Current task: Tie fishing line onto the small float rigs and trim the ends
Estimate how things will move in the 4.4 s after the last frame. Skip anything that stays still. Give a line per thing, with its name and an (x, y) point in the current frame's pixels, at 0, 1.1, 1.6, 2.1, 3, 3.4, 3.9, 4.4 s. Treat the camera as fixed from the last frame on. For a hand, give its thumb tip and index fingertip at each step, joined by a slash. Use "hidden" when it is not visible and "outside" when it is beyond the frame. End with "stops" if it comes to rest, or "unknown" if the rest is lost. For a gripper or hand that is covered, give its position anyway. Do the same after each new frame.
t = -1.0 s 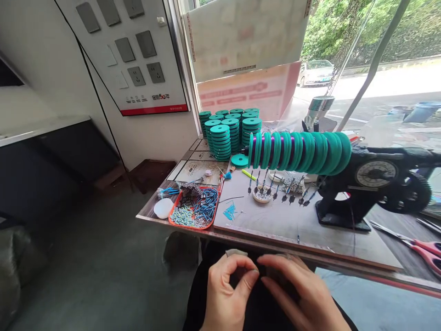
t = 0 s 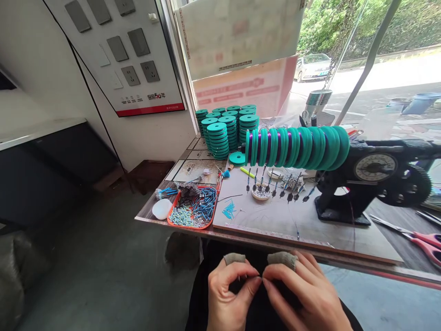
left hand: (262, 274)/(260, 279) (256, 274)/(260, 277) (255, 273)/(260, 278) (252, 274)/(258, 281) (258, 279)/(257, 287) (260, 279)/(258, 286) (256, 275)/(257, 281) (254, 276)/(256, 281)

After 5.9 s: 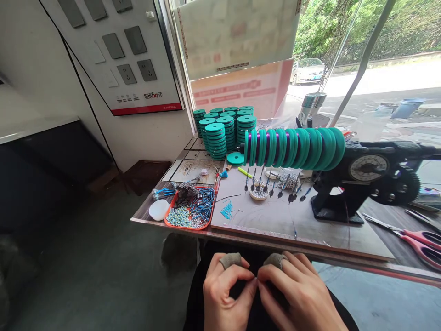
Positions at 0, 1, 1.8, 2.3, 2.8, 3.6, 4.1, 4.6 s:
left hand: (253, 277)/(255, 284) (251, 275)/(255, 285) (248, 276)/(255, 288) (247, 276)/(256, 287) (240, 268)/(243, 272) (239, 271)/(241, 276) (244, 240)/(243, 242) (248, 244)/(247, 253)
right hand: (266, 279)/(262, 286) (265, 277)/(261, 286) (264, 278)/(262, 287) (264, 279)/(262, 290) (250, 213)/(248, 216) (236, 212)/(240, 215) (240, 241)/(243, 248) (245, 244)/(246, 252)

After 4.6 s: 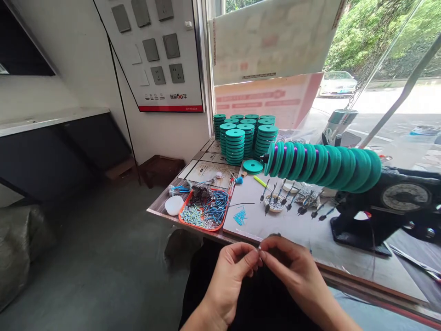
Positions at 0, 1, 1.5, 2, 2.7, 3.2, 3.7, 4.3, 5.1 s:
thin blue float rig tube: (260, 249) hidden hidden hidden hidden (267, 285) hidden hidden hidden
left hand: (265, 252)/(262, 261) (265, 277)/(264, 284) (269, 281)/(266, 286) (266, 285)/(265, 289) (264, 283)/(266, 295) (263, 277)/(266, 282) (263, 277)/(263, 279) (266, 280)/(262, 283) (259, 279)/(262, 284)
right hand: (261, 252)/(260, 259) (269, 274)/(266, 276) (267, 283)/(265, 282) (268, 285)/(264, 287) (267, 290)/(264, 296) unknown

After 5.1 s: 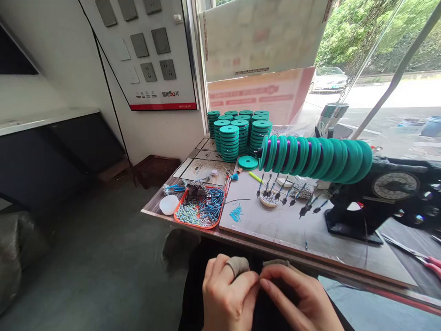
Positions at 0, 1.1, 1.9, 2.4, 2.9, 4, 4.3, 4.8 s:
right hand: (261, 283)/(259, 286) (271, 277)/(263, 279) (271, 277)/(266, 287) (271, 277)/(266, 287) (272, 277)/(267, 287) (270, 278)/(265, 289) (270, 277)/(264, 290) (269, 281)/(264, 284)

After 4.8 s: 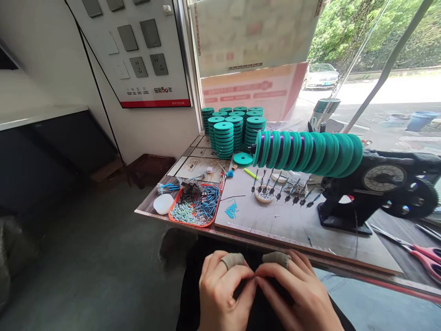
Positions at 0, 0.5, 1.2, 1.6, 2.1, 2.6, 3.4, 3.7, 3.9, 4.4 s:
thin blue float rig tube: hidden hidden hidden hidden (252, 276) (260, 275) (260, 271) stops
left hand: (251, 273)/(255, 279) (253, 271)/(256, 282) (251, 269)/(255, 284) (249, 272)/(254, 282) (255, 272)/(258, 269) (256, 270)/(258, 278) (252, 268)/(258, 276) stops
right hand: (265, 277)/(259, 280) (266, 277)/(262, 282) (265, 277)/(261, 282) (264, 277)/(259, 283) (267, 275)/(262, 274) (268, 278)/(263, 279) (268, 272)/(262, 271) (270, 271)/(262, 260) (270, 267)/(267, 275) (271, 268)/(269, 278)

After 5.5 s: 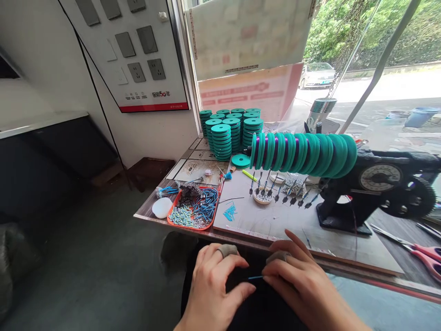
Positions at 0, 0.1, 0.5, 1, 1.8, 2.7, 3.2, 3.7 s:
thin blue float rig tube: (256, 278) (254, 276) (236, 267) (238, 257) (242, 262) (240, 256) hidden hidden
small pale green bead: hidden hidden hidden hidden (227, 254) (237, 254) hidden hidden
left hand: (250, 284)/(249, 269) (245, 277)/(246, 275) (228, 262)/(230, 268) (202, 223)/(202, 228) (229, 253)/(220, 246) (233, 260)/(234, 254) (230, 255)/(238, 250) (229, 250)/(231, 230)
right hand: (264, 272)/(266, 282) (264, 272)/(265, 281) (245, 262)/(244, 271) (247, 257)/(244, 259) (253, 263)/(250, 267) (249, 259)/(245, 262) (248, 230)/(246, 239) (243, 228)/(245, 238)

